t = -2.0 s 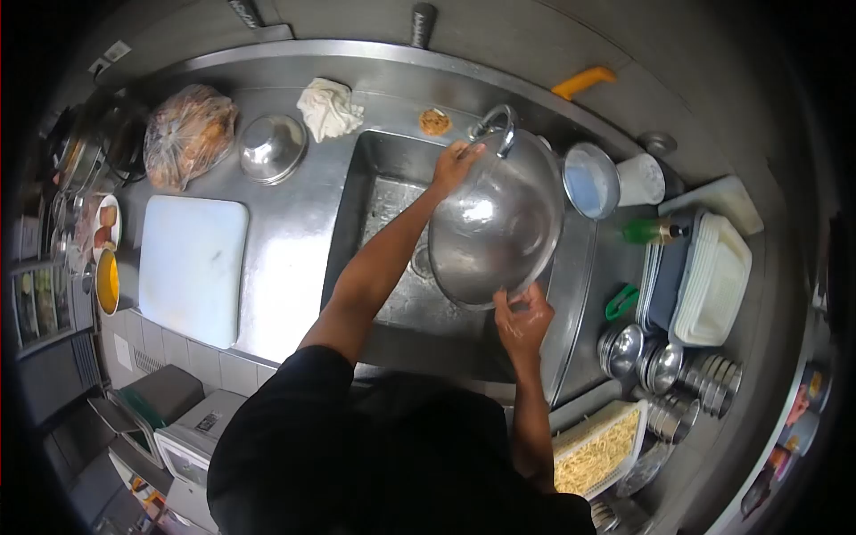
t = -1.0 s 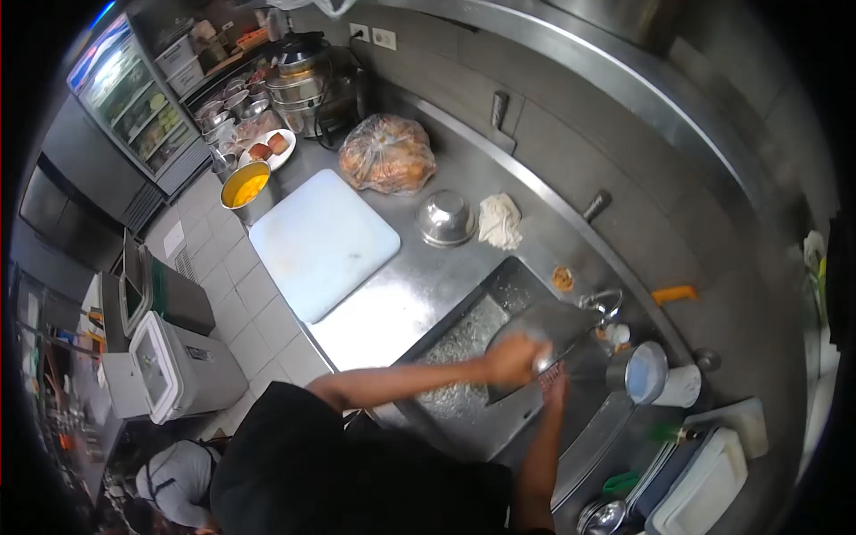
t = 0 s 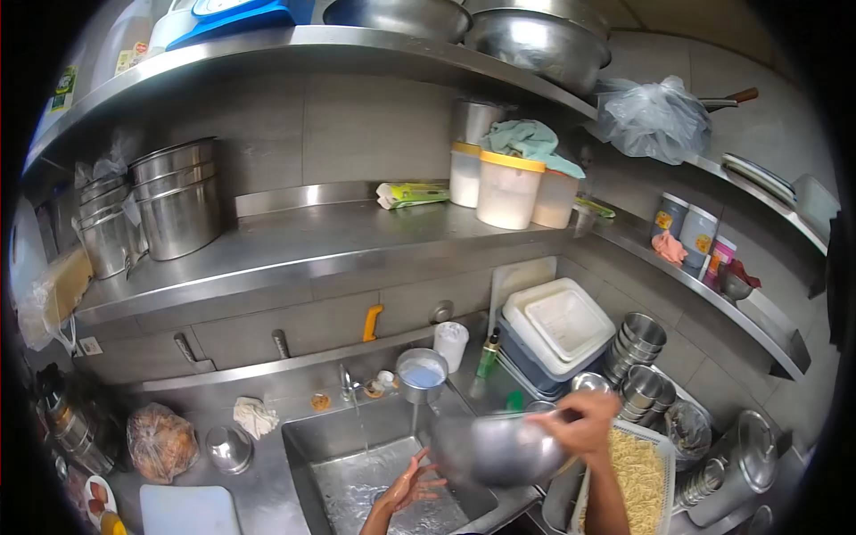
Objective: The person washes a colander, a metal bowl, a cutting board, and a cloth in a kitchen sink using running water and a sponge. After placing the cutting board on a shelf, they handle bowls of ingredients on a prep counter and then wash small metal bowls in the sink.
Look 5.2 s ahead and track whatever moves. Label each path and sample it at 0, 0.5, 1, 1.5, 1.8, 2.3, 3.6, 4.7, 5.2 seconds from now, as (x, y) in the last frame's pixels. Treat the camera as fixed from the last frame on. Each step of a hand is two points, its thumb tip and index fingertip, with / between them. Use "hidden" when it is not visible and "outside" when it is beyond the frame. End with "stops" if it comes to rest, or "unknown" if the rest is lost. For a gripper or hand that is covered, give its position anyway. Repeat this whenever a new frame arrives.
left hand: (414, 455)/(431, 453) (401, 490)/(382, 479) outside outside outside (289, 521)/(280, 513) (288, 526)/(281, 518) (297, 517)/(293, 511) (361, 511)/(365, 516)

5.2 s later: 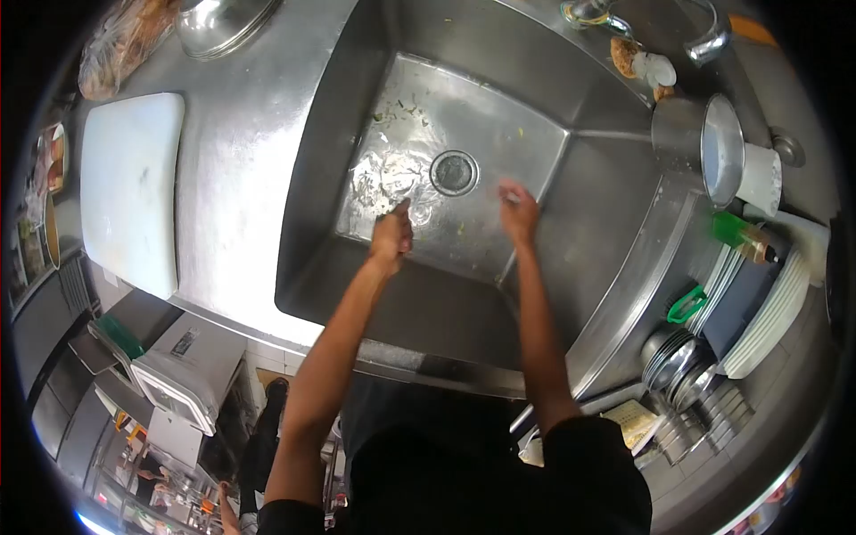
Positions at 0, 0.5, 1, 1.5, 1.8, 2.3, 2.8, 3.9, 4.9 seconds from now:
white cutting board: (131, 191) (131, 191) (131, 191) (131, 191) (131, 191) (131, 191) (131, 188) (225, 159) (385, 201)
left hand: (404, 200)/(403, 217) (272, 259)/(275, 294) (261, 283)/(270, 311) (254, 274)/(273, 293) (241, 288)/(255, 300) (166, 418)/(164, 406) (70, 281)/(72, 269) (103, 191)/(109, 197) (261, 315)/(270, 266)
right hand: (500, 188)/(505, 179) (466, 145)/(466, 133) (365, 156)/(363, 152) (328, 256)/(326, 251) (237, 350)/(217, 339) (167, 370)/(157, 345) (183, 289)/(203, 254) (221, 225)/(252, 226) (513, 242)/(531, 206)

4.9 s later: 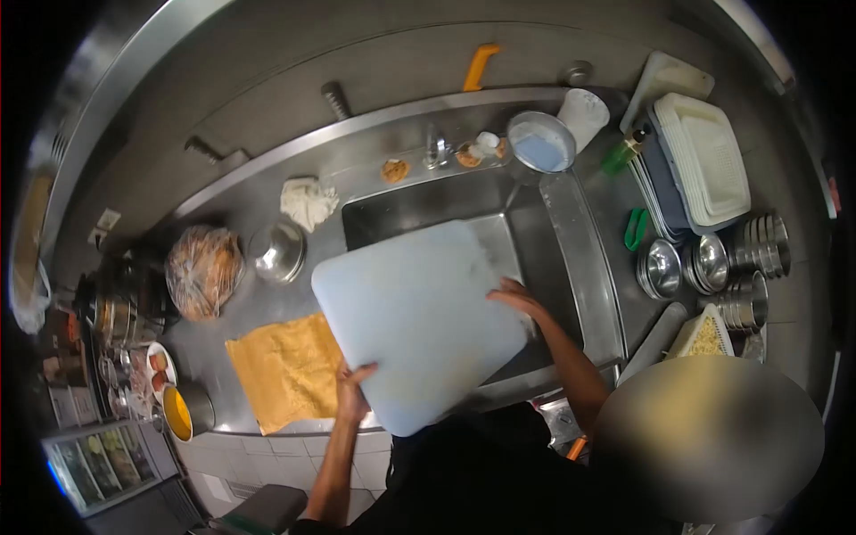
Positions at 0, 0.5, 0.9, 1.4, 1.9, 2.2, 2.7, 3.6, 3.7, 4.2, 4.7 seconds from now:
white cutting board: (419, 321) (439, 318) (460, 266) (477, 256) (490, 249) (483, 252) (475, 253) (475, 259) (471, 266) (461, 286) (447, 292)
green scrub brush: (635, 229) (635, 229) (635, 229) (597, 191) (543, 147) (520, 143) (456, 272) (437, 219) (446, 271) (468, 226) (485, 241)
left hand: (372, 362)/(369, 344) (443, 328)/(436, 311) (445, 269)/(442, 257) (454, 218)/(445, 239) (478, 202)/(461, 230) (458, 202)/(447, 229) (416, 228)/(448, 228) (416, 225)/(440, 224) (410, 231)/(431, 229) (435, 269)/(424, 267) (425, 284)/(411, 283)
right hand: (488, 292)/(487, 270) (483, 174)/(483, 168) (605, 219)/(624, 205) (625, 220)/(645, 199) (529, 141)/(536, 120) (518, 148)/(523, 139) (460, 250)/(464, 241) (430, 233)/(440, 221) (438, 265)/(448, 247) (462, 227)/(472, 219) (479, 238)/(492, 233)

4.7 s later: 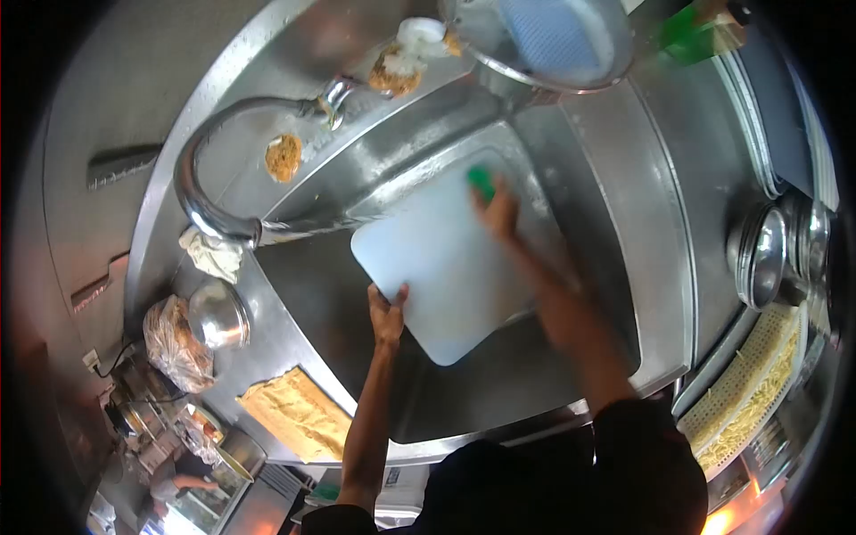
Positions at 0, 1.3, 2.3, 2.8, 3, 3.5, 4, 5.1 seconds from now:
white cutting board: (448, 257) (443, 247) (452, 241) (448, 234) (451, 240) (463, 236) (469, 228) (467, 238)
green scrub brush: (481, 182) (440, 236) (404, 299) (468, 263) (472, 164) (470, 231) outside (544, 5)
left hand: (405, 283)/(389, 279) (399, 273)/(375, 273) (379, 262)/(387, 267) (390, 215)/(370, 225) (392, 248)/(381, 254) (389, 225)/(386, 241) (395, 161)/(382, 169) (412, 161)/(404, 154)
right hand: (470, 183)/(490, 168) (435, 244)/(455, 223) (406, 299)/(413, 276) (453, 271)/(471, 251) (461, 172)/(482, 156) (457, 246)/(475, 220) outside (318, 241)/(316, 228)

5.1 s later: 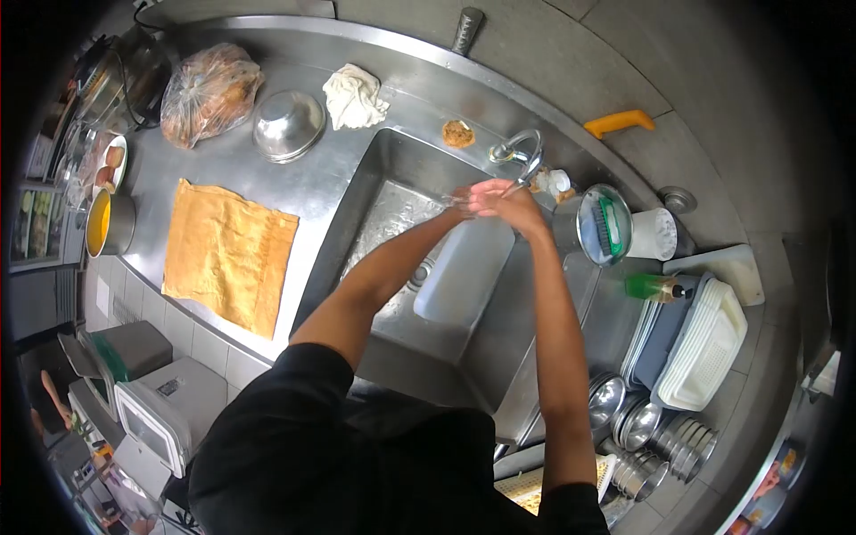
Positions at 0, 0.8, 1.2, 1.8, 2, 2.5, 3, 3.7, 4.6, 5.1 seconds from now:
white cutting board: (467, 267) (450, 236) (436, 214) (419, 341) (472, 385) (747, 357) (758, 307) (745, 280) stops
left hand: (487, 211)/(483, 203) (463, 180)/(451, 168) (454, 216)/(433, 200) (409, 396)/(405, 384) (408, 471)/(412, 476) (732, 399)/(750, 406) (777, 310)/(787, 293) (740, 284)/(747, 274) (739, 324)/(743, 293) (188, 256)/(172, 252)
right hand: (476, 195)/(472, 189) (488, 230)/(506, 228) (477, 225)/(490, 206) (471, 334)/(469, 331) (518, 437)/(519, 434) (761, 406)/(765, 401) (655, 380)/(691, 373) (657, 374)/(689, 371) (664, 366)/(686, 371) (480, 288)/(482, 280)

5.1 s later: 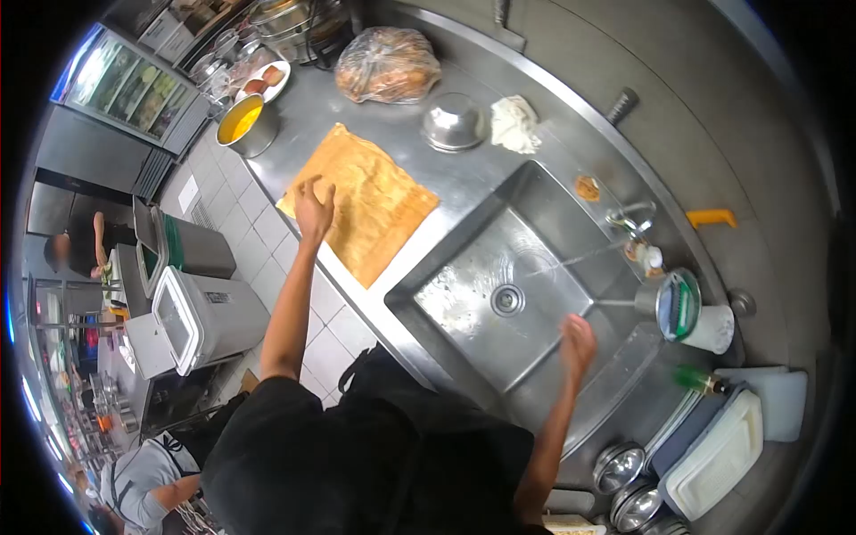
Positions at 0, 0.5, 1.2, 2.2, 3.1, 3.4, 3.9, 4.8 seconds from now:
yellow cloth: (358, 203) (381, 211) (591, 263) (594, 264) (594, 247) (602, 259) (583, 260) (591, 277)
left hand: (333, 183)/(318, 173) (394, 195)/(377, 204) (612, 267)/(620, 247) (613, 239)/(613, 244) (623, 219)/(620, 218) (600, 232)/(608, 234) (616, 241)/(606, 244) (605, 260)/(608, 255)
right hand: (568, 318)/(571, 313) (389, 246)/(393, 234) (601, 271)/(618, 255) (612, 236)/(611, 249) (590, 271)/(589, 277) (603, 227)/(601, 235) (624, 235)/(620, 242) (602, 241)/(602, 252)

